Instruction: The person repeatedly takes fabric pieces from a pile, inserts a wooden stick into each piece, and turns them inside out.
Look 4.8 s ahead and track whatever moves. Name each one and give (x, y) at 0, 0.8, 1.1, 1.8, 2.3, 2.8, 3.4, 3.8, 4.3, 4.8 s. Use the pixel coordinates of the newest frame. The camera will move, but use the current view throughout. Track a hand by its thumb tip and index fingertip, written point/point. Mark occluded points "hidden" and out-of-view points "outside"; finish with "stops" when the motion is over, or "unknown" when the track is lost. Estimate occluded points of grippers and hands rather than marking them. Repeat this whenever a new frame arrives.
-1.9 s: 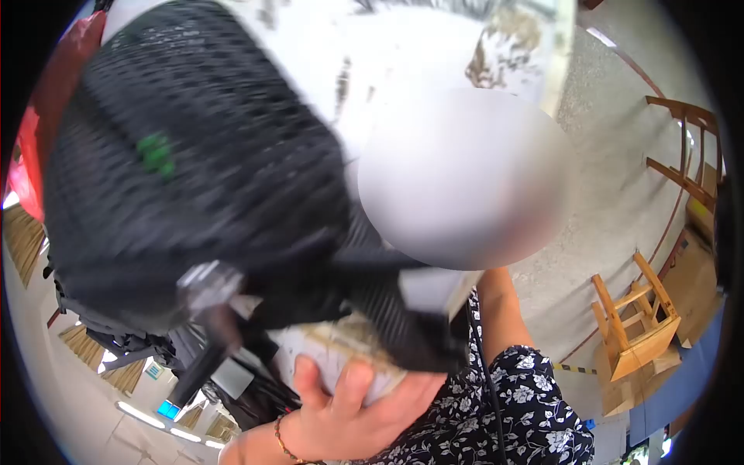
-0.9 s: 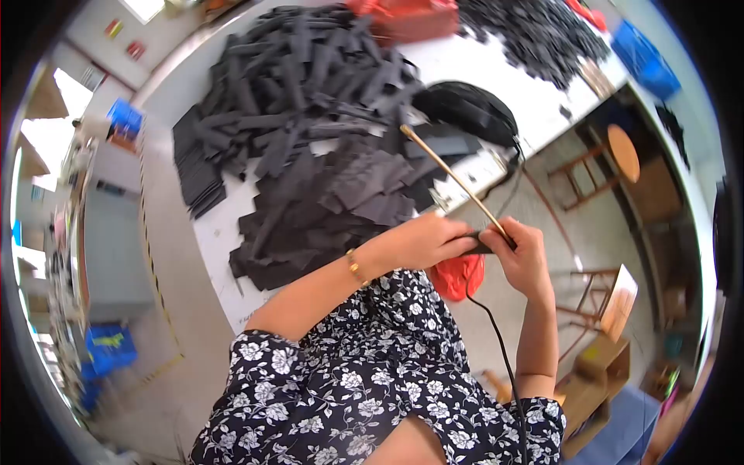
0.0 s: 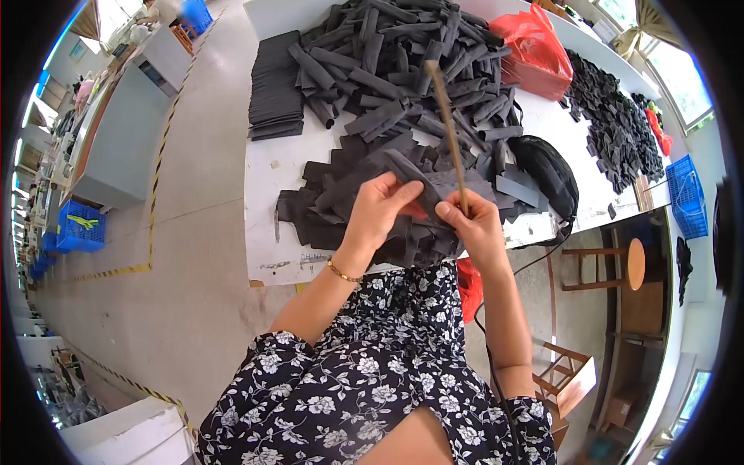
wooden stick: (450, 137) (457, 146) (422, 139) (444, 187) (386, 199) (388, 191) (396, 179) (390, 210) (429, 268) (488, 167)
dark gray fabric sleeve: (416, 183) (428, 175) (403, 151) hidden hidden hidden hidden hidden hidden hidden
dark gray fabric sleeve: hidden hidden hidden (372, 187) (390, 199) (378, 185) (386, 177) (379, 184) (374, 204) (409, 219)
left hand: (417, 182)/(422, 186) (413, 202)/(413, 198) (397, 177)/(391, 169) (369, 180)/(366, 180) (422, 215)/(422, 205) (380, 187)/(396, 183) (394, 176)/(406, 176) (388, 164)/(397, 168) (338, 145)/(354, 153) (372, 156)/(385, 166)
right hand: (439, 205)/(441, 203) (431, 209)/(441, 188) (440, 209)/(435, 183) (492, 210)/(486, 198) (441, 222)/(432, 205) (415, 236)/(413, 220) (410, 233)/(410, 226) (404, 254)/(404, 249) (453, 310)/(465, 312) (433, 223)/(437, 216)

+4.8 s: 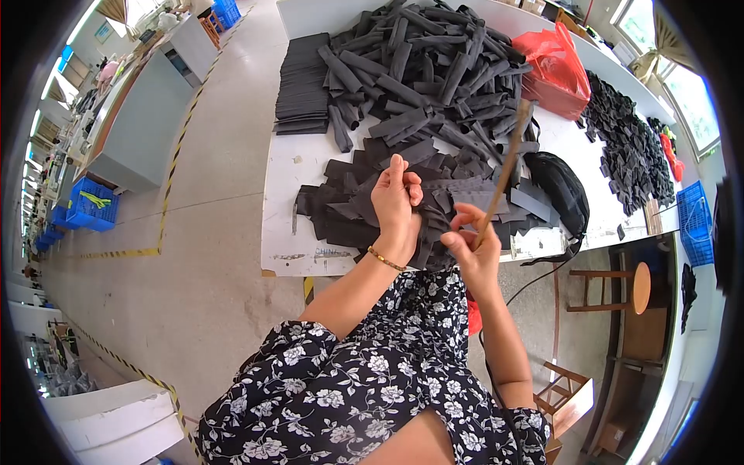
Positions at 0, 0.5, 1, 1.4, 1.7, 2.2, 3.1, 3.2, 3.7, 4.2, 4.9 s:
wooden stick: (505, 173) (490, 149) (512, 105) (531, 146) (539, 171) (505, 161) (485, 253) (487, 210) (466, 223) (426, 201) (430, 267)
dark gray fabric sleeve: (427, 219) (478, 220) (484, 194) (478, 212) (479, 216) (481, 230) hidden hidden hidden hidden hidden
dark gray fabric sleeve: hidden hidden hidden hidden hidden hidden (439, 150) (429, 163) (432, 200) (423, 200) (414, 210)
left hand: (397, 156)/(407, 167) (473, 230)/(470, 238) (486, 197)/(484, 178) (472, 189)/(477, 190) (474, 196)/(475, 208) (484, 224)/(474, 225) (438, 142)/(436, 136) (428, 148)/(430, 142) (433, 188)/(436, 182) (425, 198)/(435, 201) (414, 163)/(421, 178)
right hand: (450, 223)/(454, 217) (503, 199)/(504, 196) (509, 178)/(511, 186) (491, 211)/(499, 207) (498, 206)/(497, 205) (505, 215)/(503, 211) (476, 296)/(477, 286) (497, 267)/(499, 254) (496, 257)/(495, 239) (441, 248)/(440, 243) (445, 323)/(442, 329)

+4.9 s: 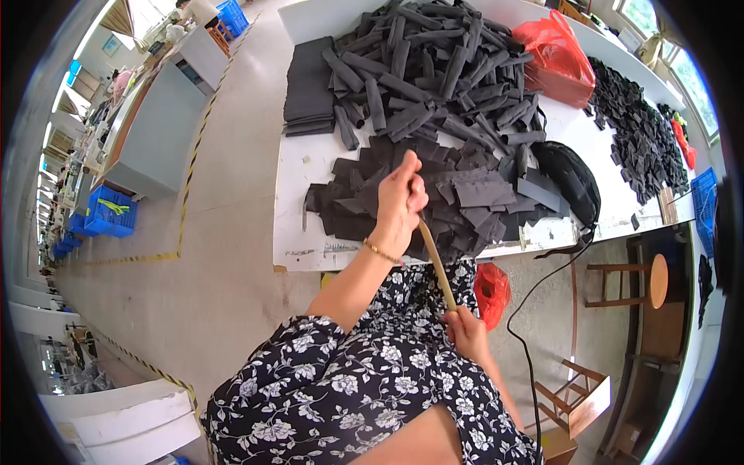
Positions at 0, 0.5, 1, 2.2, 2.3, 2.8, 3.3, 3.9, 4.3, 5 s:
wooden stick: (435, 258) (493, 201) (557, 137) (492, 143) (478, 142) (601, 179) (549, 227) (526, 235) (453, 211) (450, 275)
dark gray fabric sleeve: (413, 200) (439, 220) (493, 226) (460, 212) (460, 223) (462, 84) hidden hidden hidden hidden
dark gray fabric sleeve: hidden hidden hidden hidden hidden hidden (503, 194) (495, 202) (456, 212) (436, 220)
left hand: (410, 154)/(419, 169) (405, 149)/(417, 162) (475, 242)/(463, 264) (458, 188)/(455, 204) (454, 193)/(460, 203) (464, 110)/(454, 112) (503, 200)/(500, 191) (490, 204)/(490, 199) (465, 199)/(479, 194) (444, 177)/(457, 189)
right hand: (450, 315)/(448, 321) (449, 239)/(455, 233) (519, 186)/(520, 194) (461, 212)/(464, 212) (468, 212)/(468, 216) (563, 199)/(558, 193) (554, 271)/(557, 264) (555, 268)/(556, 255) (472, 254)/(466, 247) (460, 330)/(452, 338)

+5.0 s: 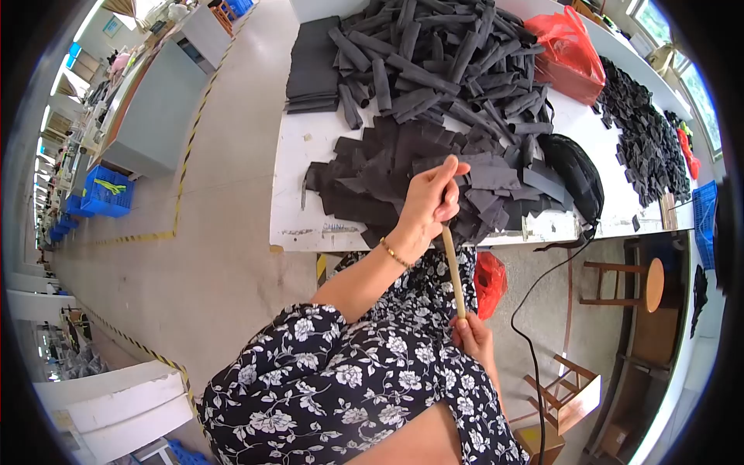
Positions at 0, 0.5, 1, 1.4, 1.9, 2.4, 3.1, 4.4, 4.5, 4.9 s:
wooden stick: (452, 262) (457, 263) (459, 252) (524, 215) (525, 178) (543, 176) (502, 176) (495, 207) (480, 212) (453, 233)
dark gray fabric sleeve: (442, 203) (400, 178) (441, 192) (444, 176) (444, 253) (457, 255) (456, 248) hidden hidden hidden
dark gray fabric sleeve: hidden hidden hidden hidden hidden hidden hidden (407, 215) (406, 206) (404, 191)
left hand: (453, 159)/(466, 173) (380, 126)/(400, 137) (445, 144)/(459, 154) (425, 119)/(436, 128) (419, 138)/(457, 148) (472, 228)/(473, 223) (427, 161)/(440, 175) (410, 213)/(414, 209) (412, 199)/(414, 195) (411, 177)/(413, 175)
right hand: (460, 319)/(451, 326) (476, 306)/(472, 306) (473, 304)/(468, 305) (475, 286)/(495, 273) (496, 250)/(488, 249) (489, 219)/(499, 217) (475, 234)/(476, 236) (502, 259)/(497, 254) (496, 267)/(490, 261) (484, 280)/(479, 276)

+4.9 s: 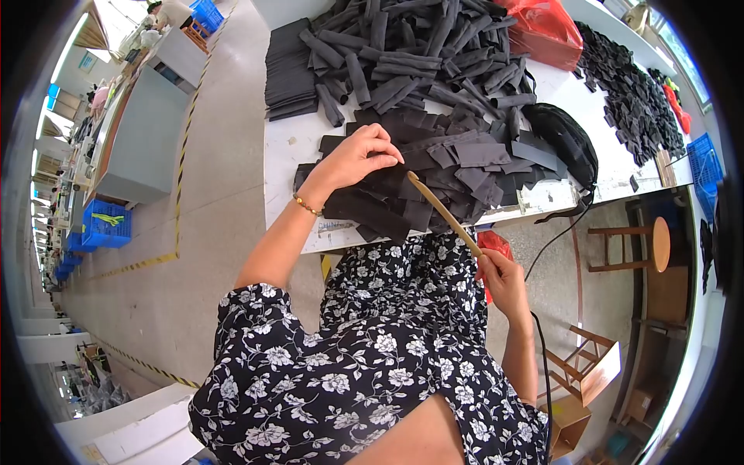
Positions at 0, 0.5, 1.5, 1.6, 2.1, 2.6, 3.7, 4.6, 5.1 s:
wooden stick: (446, 215) (449, 213) (415, 218) (420, 228) (430, 225) (431, 201) (493, 127) (488, 37) (463, 236)
dark gray fabric sleeve: (389, 179) (390, 175) (396, 179) (400, 178) (412, 174) (422, 192) (448, 204) (423, 55) hidden
left hand: (395, 164)/(397, 162) (394, 163)/(398, 160) (398, 147)/(411, 157) (399, 144)/(412, 152) (402, 139)/(420, 159) (400, 138)/(413, 156) (434, 171)/(436, 171) (404, 217)/(405, 207) (394, 201)/(396, 197)
right hand: (483, 258)/(478, 255) (489, 255)/(484, 250) (431, 265)/(429, 266) (437, 280)/(431, 287) (443, 276)/(442, 276) (445, 241)/(464, 223) (465, 194)/(467, 199) (467, 79)/(466, 77) (511, 267)/(506, 256)

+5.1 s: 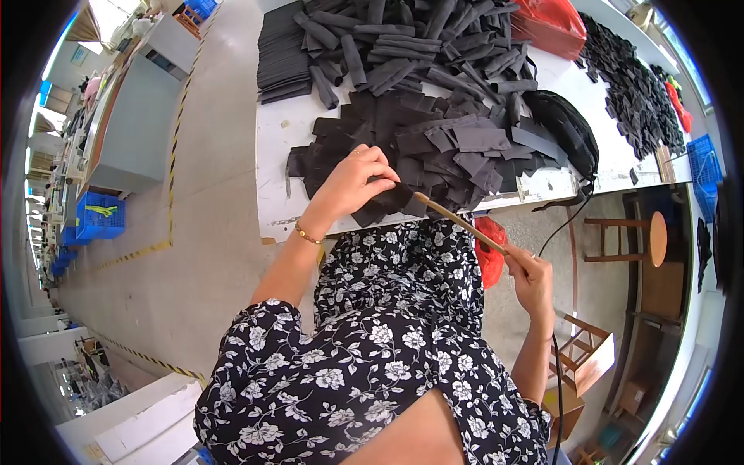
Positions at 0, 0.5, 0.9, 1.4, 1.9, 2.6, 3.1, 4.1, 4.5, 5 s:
wooden stick: (462, 223) (426, 175) (407, 177) (449, 222) (495, 118) (541, 5) (439, 150) (377, 173) (395, 225) (418, 168)
dark gray fabric sleeve: (385, 202) (426, 181) (396, 169) (397, 168) (458, 178) (454, 49) hidden hidden hidden hidden
dark gray fabric sleeve: hidden hidden hidden hidden hidden hidden (355, 197) (370, 173) (360, 174) (408, 192)
left hand: (391, 186)/(393, 181) (455, 215)/(445, 200) (401, 153)/(417, 159) (357, 113)/(377, 124) (463, 183)/(459, 200) (412, 252)/(410, 268) (362, 199)/(358, 193) (370, 168)/(384, 163) (351, 132)/(365, 133) (362, 123)/(374, 128)
right hand: (510, 257)/(506, 245) (458, 223)/(454, 207) (434, 230)/(431, 224) (467, 264)/(475, 270) (471, 169)/(469, 169) (496, 29)/(487, 33) (494, 186)/(489, 175) (408, 221)/(410, 208) (425, 282)/(418, 285) (429, 215)/(436, 209)

